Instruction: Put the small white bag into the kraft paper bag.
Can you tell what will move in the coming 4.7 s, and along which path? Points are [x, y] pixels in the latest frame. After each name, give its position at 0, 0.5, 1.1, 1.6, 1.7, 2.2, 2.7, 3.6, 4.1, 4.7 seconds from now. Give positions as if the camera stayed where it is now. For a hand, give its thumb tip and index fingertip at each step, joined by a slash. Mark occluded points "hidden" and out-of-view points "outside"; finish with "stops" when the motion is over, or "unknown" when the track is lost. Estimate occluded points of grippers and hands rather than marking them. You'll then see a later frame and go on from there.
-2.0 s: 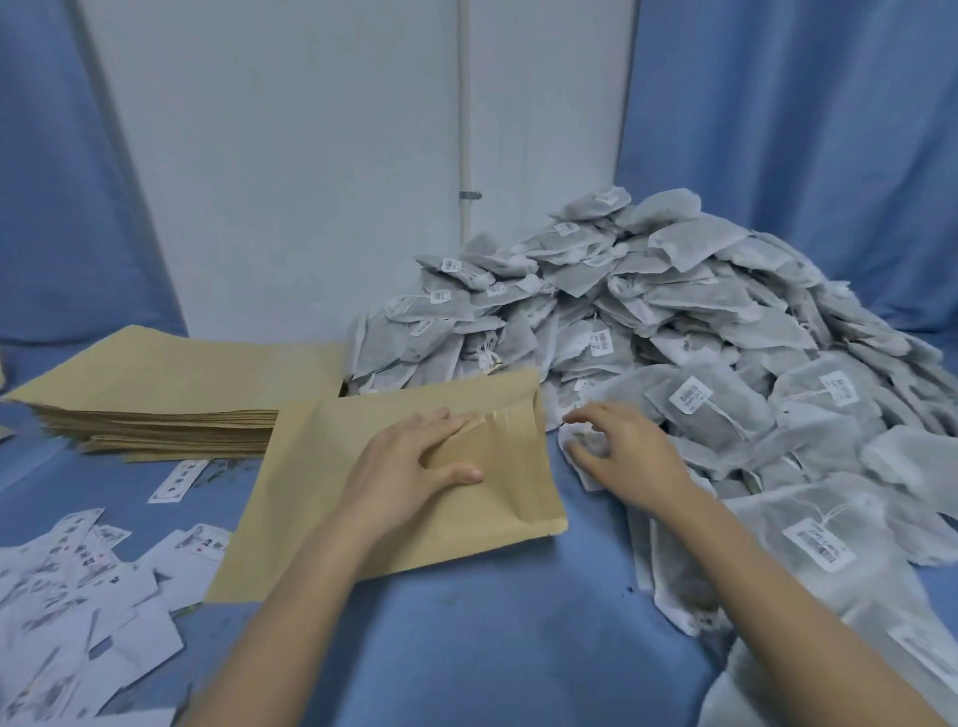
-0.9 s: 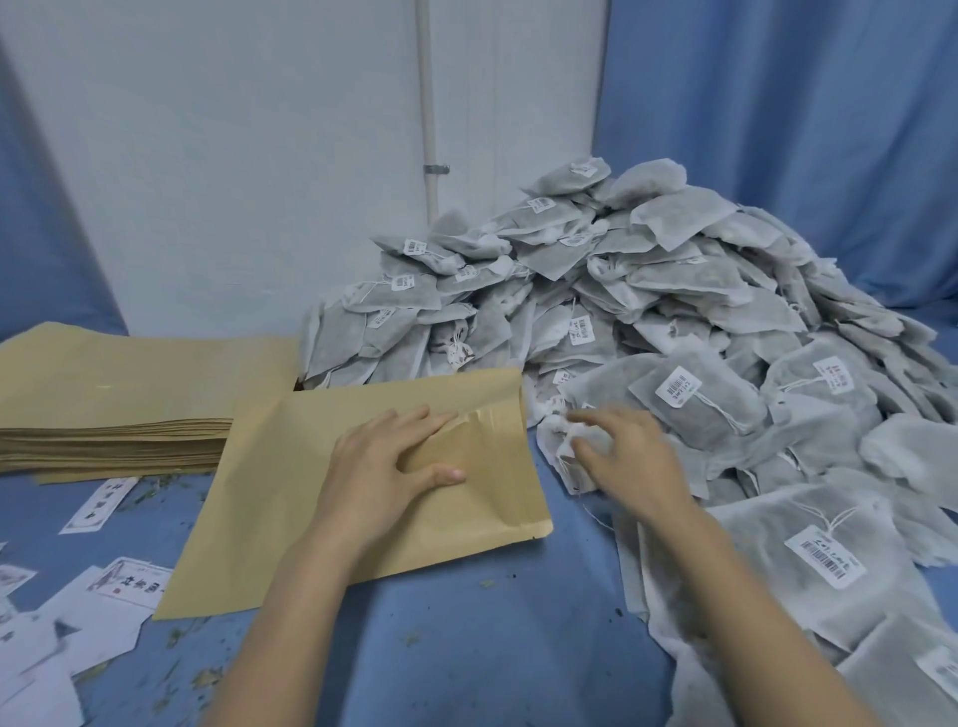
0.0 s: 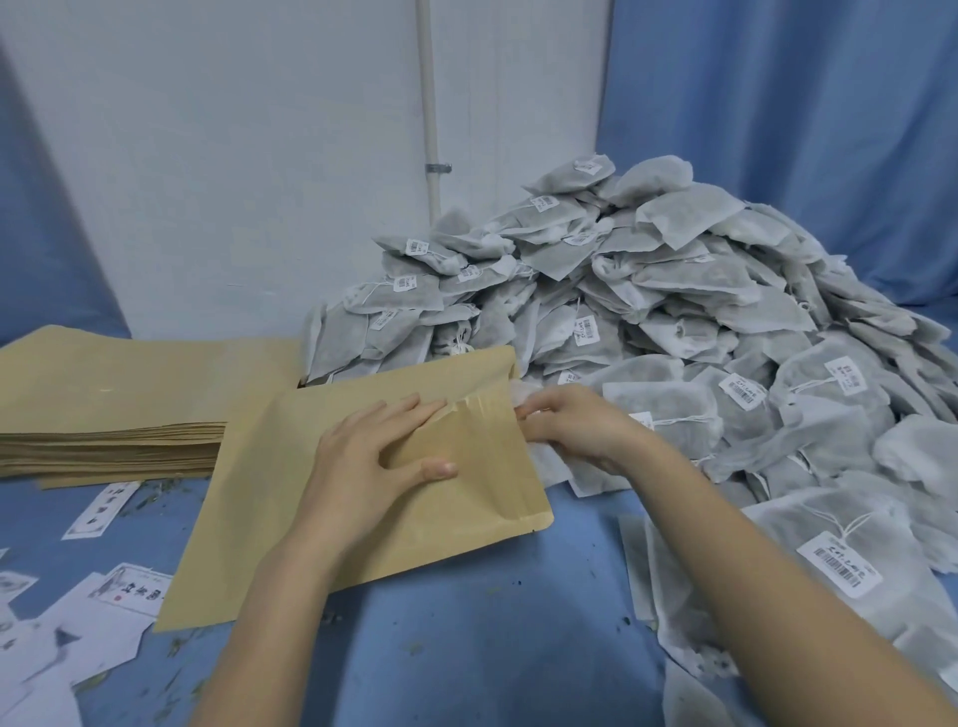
kraft paper pouch with window: [367, 483] [359, 478] [344, 491] [386, 479] [383, 482] [357, 493] [381, 481] [357, 498] [347, 495] [360, 498]
small white sachet: [587, 474] [579, 436] [571, 398] hidden hidden hidden hidden hidden hidden hidden
small white sachet: [669, 417] [669, 417] [669, 417] [669, 417] [669, 417] [639, 439] [558, 465] hidden hidden hidden
small white sachet: [636, 373] [636, 373] [636, 373] [636, 373] [636, 373] [636, 373] [636, 373] [602, 407] [559, 434] hidden
left hand: [459, 464]/[448, 392] [453, 460]/[444, 393] [444, 462]/[431, 400] [475, 468]/[467, 395] [477, 468]/[469, 402] [465, 461]/[451, 401] [474, 472]/[469, 399] [459, 470]/[457, 413] [446, 457]/[443, 403] [477, 472]/[471, 410]
right hand: [506, 435]/[504, 433] [473, 438]/[465, 449] [599, 391]/[600, 422] [474, 437]/[474, 402] [489, 442]/[455, 432] [596, 439]/[594, 413] [509, 406]/[517, 418] [624, 406]/[616, 384] [522, 431]/[536, 414] [463, 458]/[455, 473]

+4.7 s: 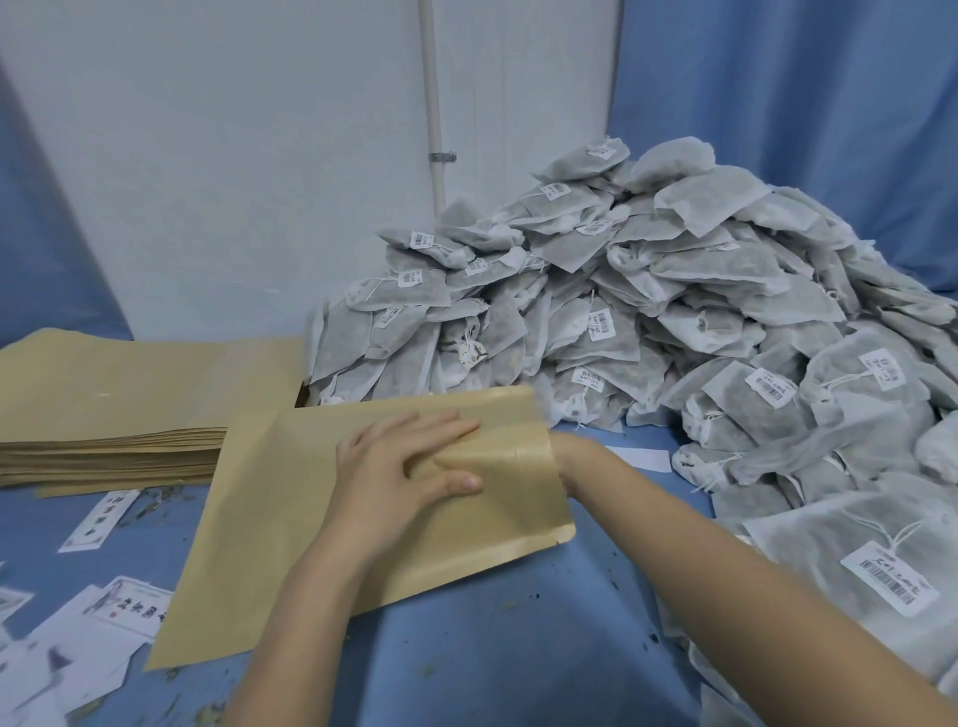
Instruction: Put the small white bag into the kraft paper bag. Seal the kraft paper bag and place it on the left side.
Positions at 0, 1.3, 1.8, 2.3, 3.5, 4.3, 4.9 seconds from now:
kraft paper pouch with window: [367, 513] [375, 526] [422, 536] [310, 407] [130, 612] [164, 571] [202, 568]
white paper label card: [639, 459] [578, 474] hidden hidden hidden hidden hidden
left hand: [492, 482]/[484, 415] [497, 490]/[495, 423] [560, 477]/[523, 370] [417, 428]/[365, 254] outside/[52, 216] [11, 246]/[5, 272] outside/[71, 293]
right hand: [475, 463]/[466, 479] [557, 455]/[546, 444] unknown

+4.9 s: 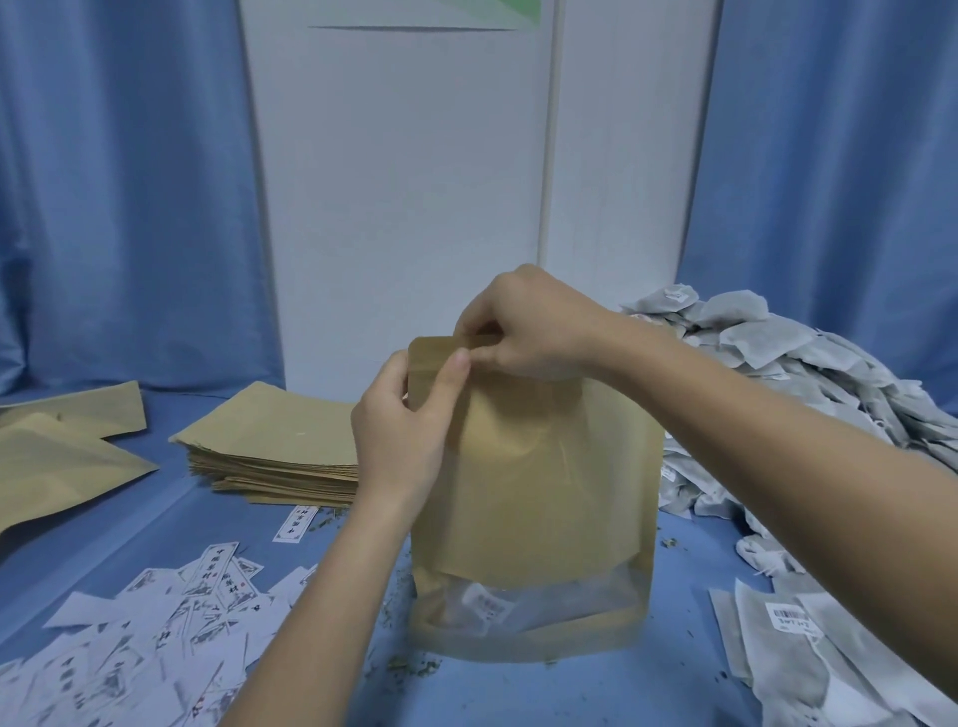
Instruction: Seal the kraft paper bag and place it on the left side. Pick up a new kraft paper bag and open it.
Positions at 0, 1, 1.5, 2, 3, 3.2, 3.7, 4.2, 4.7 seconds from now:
kraft paper pouch with window: [533, 502] [517, 499] [494, 488] [494, 497] [492, 484] [415, 468] outside stops
kraft paper pouch with window: [277, 427] [277, 427] [277, 427] [277, 427] [277, 427] [277, 427] [277, 427] [324, 447] [273, 410]
left hand: [459, 350]/[450, 381] [407, 352]/[411, 399] [376, 353]/[391, 367] [408, 381]/[412, 388] [393, 429]/[434, 436] [288, 455]/[322, 445] [134, 449]/[184, 451] [254, 466]/[259, 492] [265, 450]/[283, 451]
right hand: [456, 352]/[459, 362] [511, 365]/[558, 357] [552, 365]/[607, 352] [477, 364]/[485, 339] [578, 470]/[560, 478] [514, 466]/[501, 475] [178, 413]/[171, 439] [327, 485]/[336, 449] [300, 507]/[269, 461]

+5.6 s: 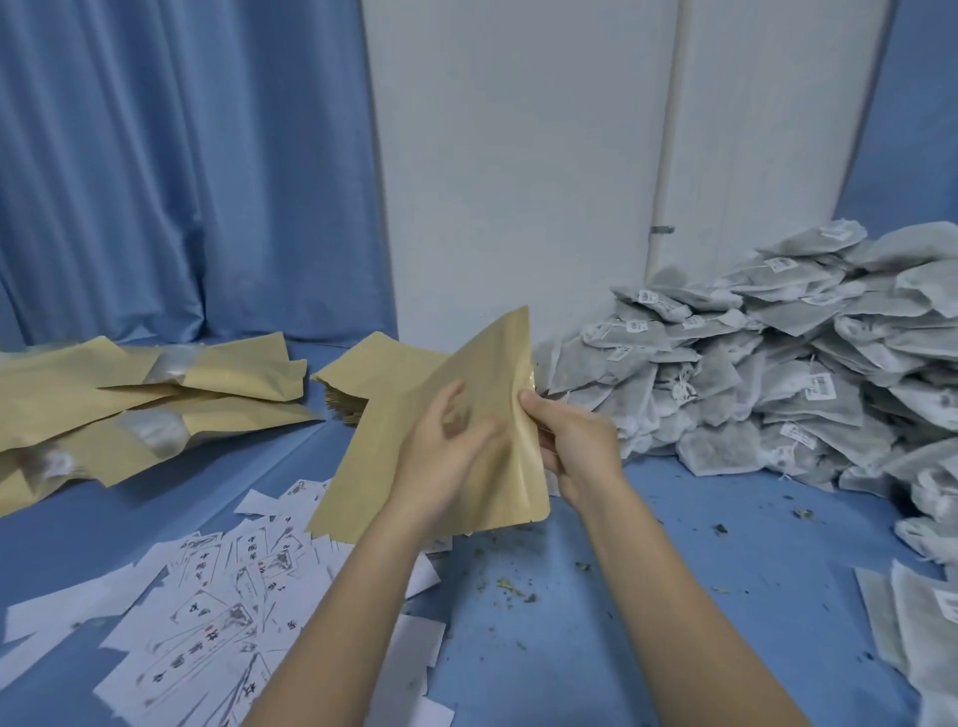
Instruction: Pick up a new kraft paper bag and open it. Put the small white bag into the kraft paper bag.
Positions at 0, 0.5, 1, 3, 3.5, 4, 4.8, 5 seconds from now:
kraft paper pouch with window: [434, 442] [437, 445] [456, 451] hidden [532, 429] [617, 498] [653, 518] [653, 508]
small white sachet: outside outside outside outside outside [945, 576] [920, 509] [886, 487]
left hand: [502, 415]/[469, 376] [495, 382]/[508, 401] [528, 390]/[530, 422] unknown
right hand: [517, 399]/[520, 413] [512, 411]/[503, 418] [526, 424]/[519, 426] unknown

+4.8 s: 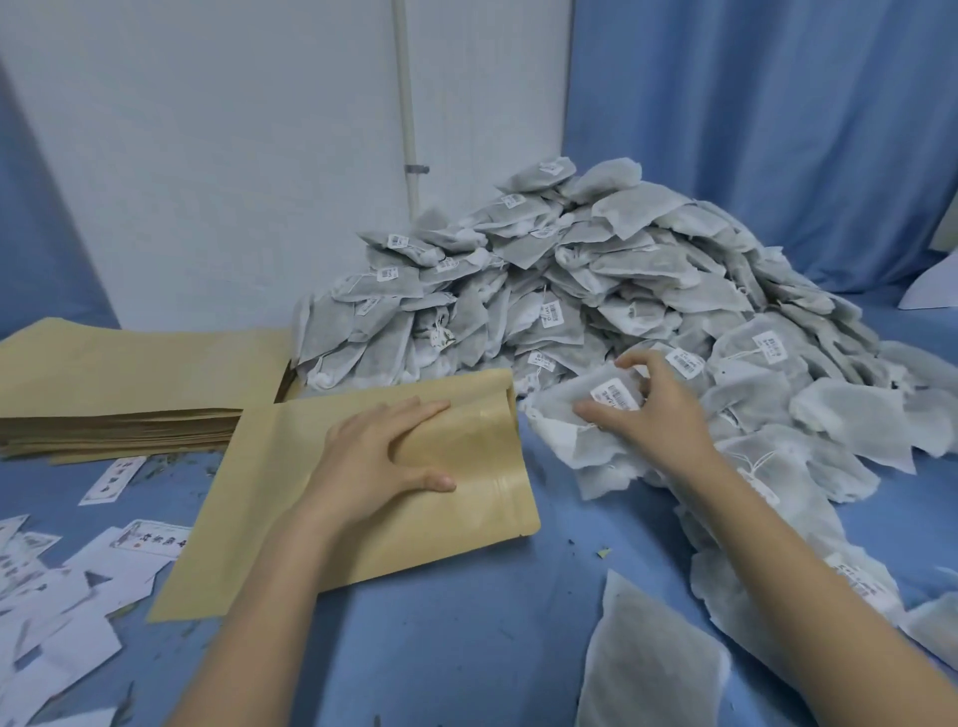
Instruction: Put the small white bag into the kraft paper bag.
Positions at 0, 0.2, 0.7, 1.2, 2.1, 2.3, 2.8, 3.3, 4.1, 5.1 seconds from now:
kraft paper pouch with window: [359, 492] [354, 483] [353, 471] [328, 492] [345, 538] [348, 565] [340, 573] [377, 551] [443, 515] [440, 530]
small white sachet: [591, 415] [559, 402] hidden hidden hidden hidden hidden hidden hidden hidden
small white sachet: [611, 475] [611, 475] [611, 475] [551, 454] hidden hidden hidden hidden hidden hidden
small white sachet: [651, 660] [651, 660] [651, 660] [651, 660] [651, 660] [645, 674] [644, 667] [565, 485] hidden hidden
small white sachet: [771, 487] [771, 487] [771, 487] [771, 487] [771, 487] [771, 487] [771, 487] [771, 487] [702, 433] hidden
left hand: [459, 483]/[452, 393] [455, 474]/[444, 388] [444, 459]/[438, 377] [436, 475]/[428, 396] [449, 549]/[468, 457] [456, 575]/[476, 475] [454, 581]/[472, 476] [489, 557]/[493, 450] [553, 505]/[544, 421] [561, 532]/[552, 433]
right hand: [574, 404]/[613, 362] [548, 401]/[588, 365] [508, 437]/[482, 410] [551, 455]/[565, 427] [582, 588]/[563, 558] [627, 665]/[607, 621] [656, 696]/[630, 629] [536, 481]/[555, 479] [729, 435]/[713, 419] [672, 510]/[706, 478]

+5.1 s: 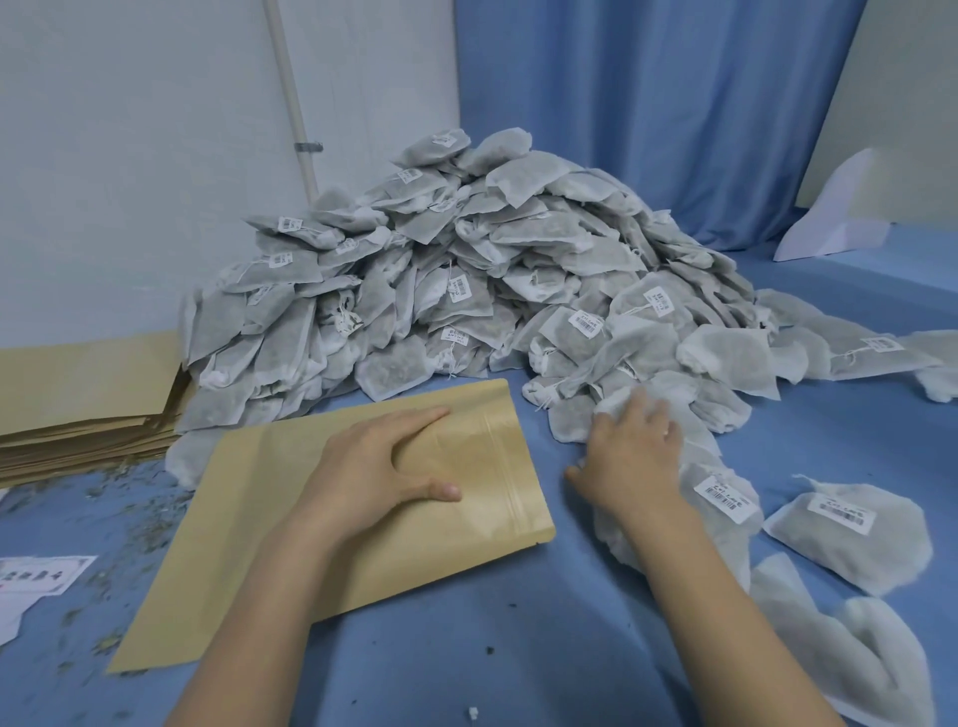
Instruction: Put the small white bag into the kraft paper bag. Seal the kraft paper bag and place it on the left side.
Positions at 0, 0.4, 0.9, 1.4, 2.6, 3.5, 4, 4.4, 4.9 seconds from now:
kraft paper pouch with window: [344, 513] [341, 511] [393, 506] [392, 479] outside outside outside hidden outside
small white sachet: [636, 420] [601, 396] hidden hidden hidden hidden hidden hidden hidden
left hand: [467, 495]/[454, 401] [461, 490]/[452, 399] [492, 507]/[500, 413] [493, 490]/[495, 385] outside outside outside unknown
right hand: [578, 460]/[607, 427] [597, 370]/[600, 347] [512, 443]/[510, 460] [510, 424]/[513, 425] outside outside outside unknown

